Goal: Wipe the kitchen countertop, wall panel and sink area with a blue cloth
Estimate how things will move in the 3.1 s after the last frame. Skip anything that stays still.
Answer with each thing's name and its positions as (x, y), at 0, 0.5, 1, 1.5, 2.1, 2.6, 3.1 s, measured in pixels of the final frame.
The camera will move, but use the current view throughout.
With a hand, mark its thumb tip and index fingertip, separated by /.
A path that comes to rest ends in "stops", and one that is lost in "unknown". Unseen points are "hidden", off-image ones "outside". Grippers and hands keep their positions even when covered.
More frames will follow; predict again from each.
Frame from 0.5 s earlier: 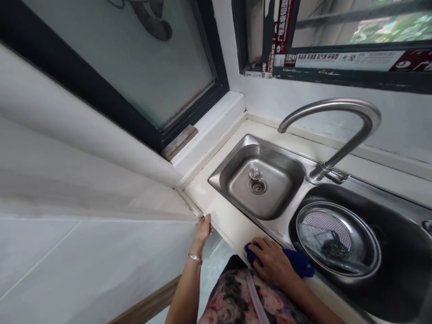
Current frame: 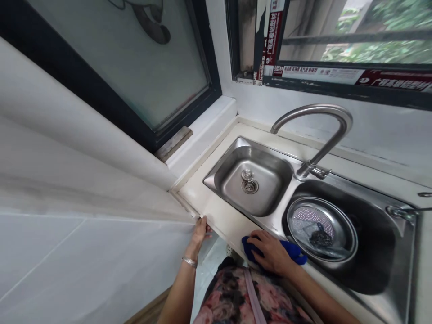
blue cloth: (278, 251) (231, 228) (251, 244) outside (248, 241) (290, 276) outside
left hand: (207, 212)/(208, 223) (207, 216)/(210, 219) (218, 216)/(217, 224) (230, 205)/(230, 210) (229, 206)/(229, 210) (229, 204)/(228, 207) (229, 203)/(227, 207)
right hand: (255, 251)/(246, 243) (209, 222)/(208, 218) (233, 232)/(235, 224) (336, 303)/(338, 293) (227, 229)/(232, 223) (271, 264)/(273, 250) outside

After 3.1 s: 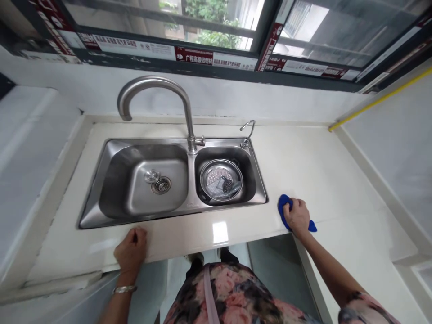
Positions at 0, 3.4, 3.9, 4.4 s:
blue cloth: (292, 213) (311, 203) (310, 210) (309, 230)
right hand: (286, 204)/(288, 200) (304, 196)/(304, 191) (303, 205)/(304, 201) (302, 222)/(304, 217)

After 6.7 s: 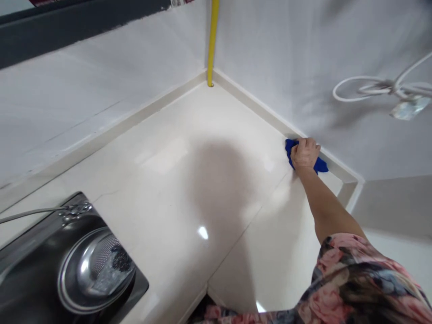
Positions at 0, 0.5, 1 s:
blue cloth: (304, 156) (297, 178) (257, 234)
right hand: (295, 146)/(295, 141) (282, 168)/(286, 166) (240, 227)/(241, 220)

